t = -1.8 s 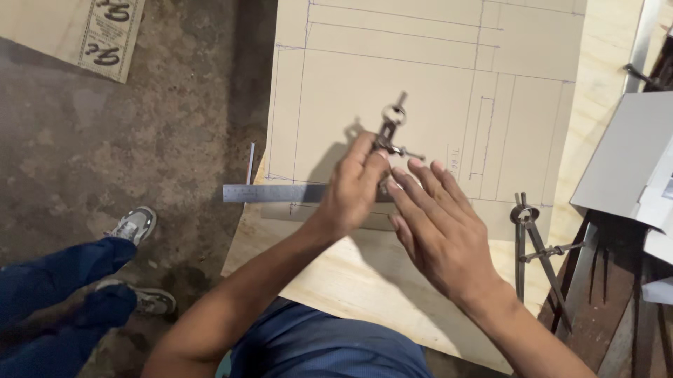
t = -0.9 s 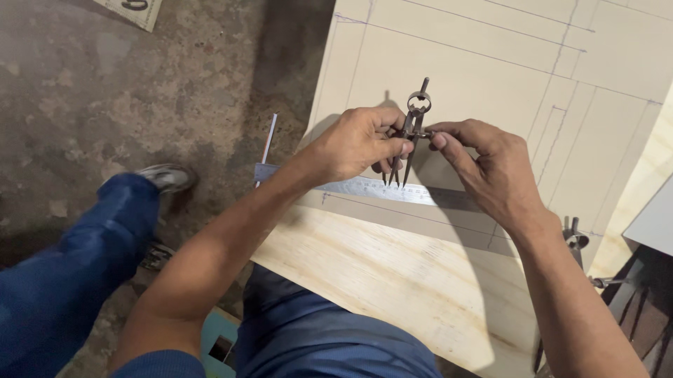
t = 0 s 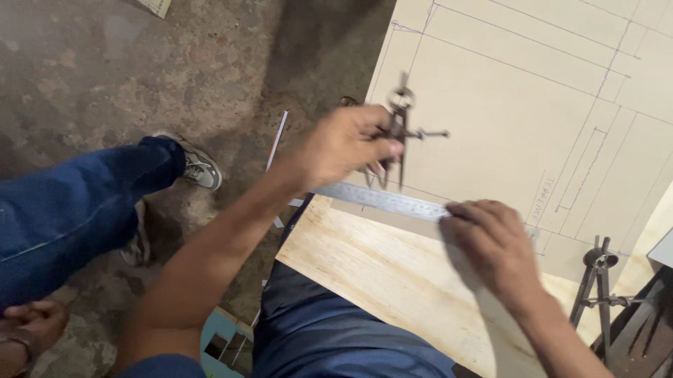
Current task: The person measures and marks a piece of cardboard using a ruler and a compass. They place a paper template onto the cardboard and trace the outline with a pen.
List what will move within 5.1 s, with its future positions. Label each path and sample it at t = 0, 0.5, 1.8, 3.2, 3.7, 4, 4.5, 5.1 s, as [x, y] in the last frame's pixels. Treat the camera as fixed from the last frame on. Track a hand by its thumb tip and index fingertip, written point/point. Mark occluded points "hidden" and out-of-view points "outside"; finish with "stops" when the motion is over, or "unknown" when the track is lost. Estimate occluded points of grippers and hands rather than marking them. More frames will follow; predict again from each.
small metal spring compass: [397, 130] [416, 148] [426, 160] [424, 157] stops
left hand: [397, 147]/[399, 146] [412, 161]/[414, 158] [422, 174]/[417, 171] [419, 170]/[423, 170] [417, 169]/[422, 170] [416, 171]/[420, 171] [414, 168]/[418, 167] [414, 166]/[419, 163]
right hand: [448, 231]/[444, 213] [454, 170]/[453, 148] [445, 176]/[449, 168] [445, 173]/[444, 168] [441, 174]/[443, 157] [438, 176]/[441, 157] [441, 171]/[441, 154] [436, 170]/[439, 151]

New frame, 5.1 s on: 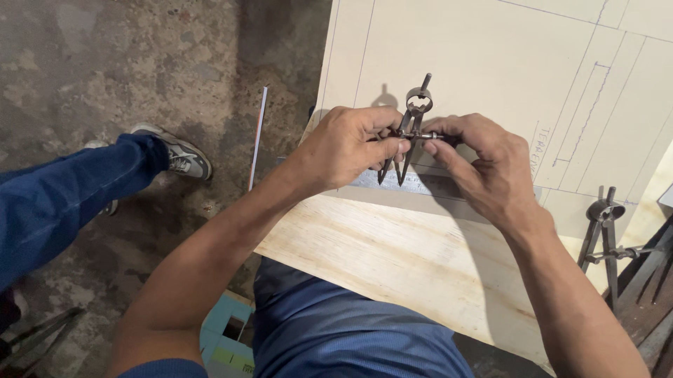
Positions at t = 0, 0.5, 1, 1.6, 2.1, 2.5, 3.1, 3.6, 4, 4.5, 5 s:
small metal spring compass: [410, 130] [517, 129] [514, 137] [511, 139] [514, 154] [549, 136] [448, 139] [449, 145] [446, 157] [555, 64] [465, 42]
cardboard sheet with drawn lines: [489, 94] [489, 94] [489, 94] [489, 94] [489, 94] [489, 94] [489, 94] [489, 94] [489, 94] [541, 14] [544, 4]
left hand: [403, 146]/[410, 141] [487, 160]/[495, 131] [450, 165]/[449, 159] [455, 167]/[450, 162] [456, 167]/[442, 163] [352, 58]/[363, 69] [408, 168]/[406, 161] [406, 170]/[405, 165] [404, 169]/[405, 164] [442, 125]/[436, 42] [411, 89]/[411, 72]
right hand: [429, 146]/[430, 125] [507, 131]/[530, 104] [500, 135]/[519, 120] [501, 135]/[520, 122] [503, 145]/[530, 132] [546, 124]/[567, 109] [436, 140]/[455, 122] [438, 143]/[458, 123] [436, 146]/[460, 133] [548, 52]/[581, 37] [453, 31]/[473, 14]

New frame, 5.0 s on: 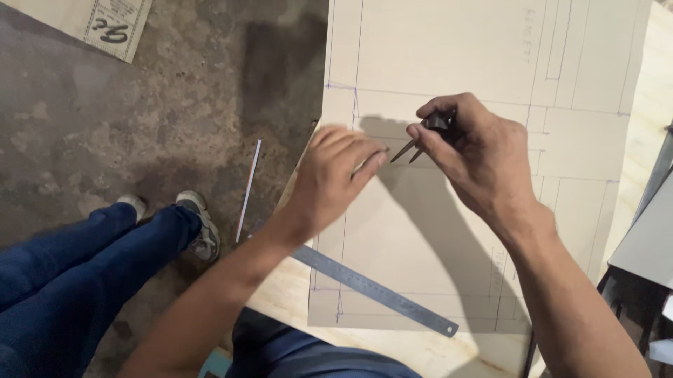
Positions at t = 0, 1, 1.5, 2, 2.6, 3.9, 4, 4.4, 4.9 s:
small metal spring compass: [426, 134] [425, 128] [427, 138] [486, 135] [491, 130] [501, 93] [502, 88] [501, 95] [523, 96]
left hand: [384, 166]/[384, 151] [390, 160]/[387, 153] [392, 158]/[396, 149] [441, 165]/[436, 162] [445, 163]/[436, 160] [457, 125]/[456, 124] [456, 124]/[454, 123] [453, 127]/[449, 123] [345, 102]/[359, 90]
right hand: [415, 126]/[432, 113] [413, 121]/[432, 107] [417, 132]/[435, 116] [474, 131]/[492, 116] [479, 125]/[498, 115] [489, 82]/[509, 71] [489, 81]/[509, 69] [490, 82]/[513, 72] [508, 86]/[527, 75]

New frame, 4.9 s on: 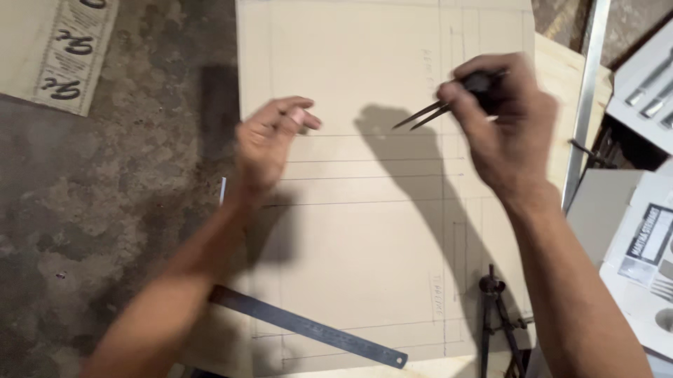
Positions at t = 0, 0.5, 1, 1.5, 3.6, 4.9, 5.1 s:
small metal spring compass: [450, 100] [379, 101] [383, 99] [382, 100] [509, 360] [385, 237] [385, 235]
cardboard sheet with drawn lines: [394, 168] [394, 168] [394, 168] [394, 168] [517, 222] [386, 149] [386, 149]
left hand: [310, 114]/[323, 105] [356, 134]/[358, 130] [358, 133]/[358, 130] [357, 134]/[357, 131] outside [357, 255]/[355, 249] [357, 255]/[357, 248]
right hand: [436, 92]/[451, 83] [368, 95]/[385, 84] [373, 91]/[388, 80] [372, 91]/[387, 80] [519, 353]/[518, 340] [376, 238]/[391, 220] [378, 236]/[391, 219]

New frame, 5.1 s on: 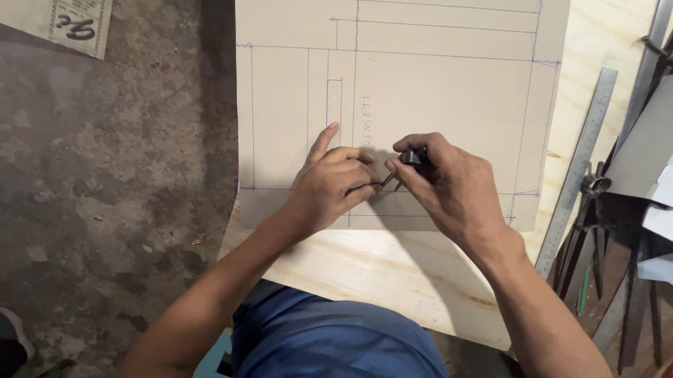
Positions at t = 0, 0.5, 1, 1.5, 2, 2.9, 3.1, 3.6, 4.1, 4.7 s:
small metal spring compass: [401, 166] [398, 168] [395, 176] [474, 189] [453, 176] [451, 179] [440, 191] [639, 309] outside outside
cardboard sheet with drawn lines: [397, 68] [397, 68] [397, 68] [358, 63] [373, 73] [373, 73] [373, 73] [373, 73] [365, 65] [353, 109]
left hand: [373, 193]/[372, 186] [372, 195]/[373, 188] [371, 197]/[376, 184] [343, 178]/[342, 138] [405, 198]/[402, 193] [399, 199]/[401, 194] [399, 202]/[405, 190] [355, 211]/[357, 202] [362, 218]/[363, 156] [409, 248]/[403, 185]
right hand: [393, 167]/[407, 149] [390, 169]/[405, 152] [387, 175]/[403, 162] [454, 176]/[468, 161] [429, 170]/[444, 158] [431, 179]/[450, 169] [426, 189]/[442, 178] [610, 295]/[643, 281] [575, 257]/[598, 248] [595, 253]/[605, 243]

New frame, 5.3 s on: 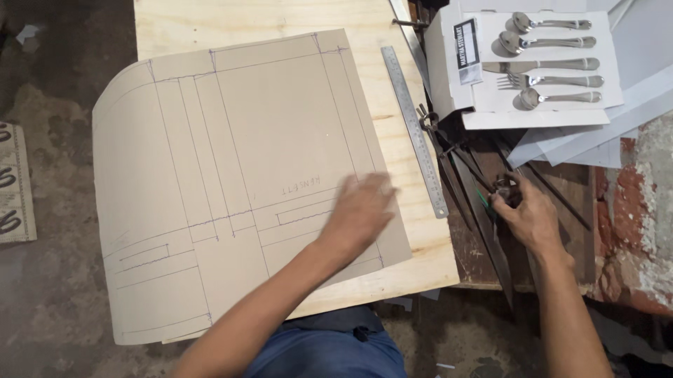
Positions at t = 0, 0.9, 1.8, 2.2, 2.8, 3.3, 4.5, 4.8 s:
small metal spring compass: [509, 195] [495, 206] [316, 245] [315, 245] [314, 237] [316, 183] [328, 170] [329, 167]
steel ruler: [414, 132] [323, 208] [299, 217] stops
left hand: [388, 214]/[396, 188] [413, 225]/[425, 215] [315, 246]/[325, 286] [315, 248]/[326, 285] [312, 242]/[326, 279] [322, 192]/[333, 203] [336, 192]/[338, 193] [338, 186]/[338, 194]
right hand: [496, 196]/[513, 175] [502, 196]/[506, 180] [368, 267]/[362, 224] [365, 274]/[359, 232] [364, 263]/[356, 231] [347, 195]/[346, 183] [351, 188]/[350, 174] [355, 185]/[353, 171]

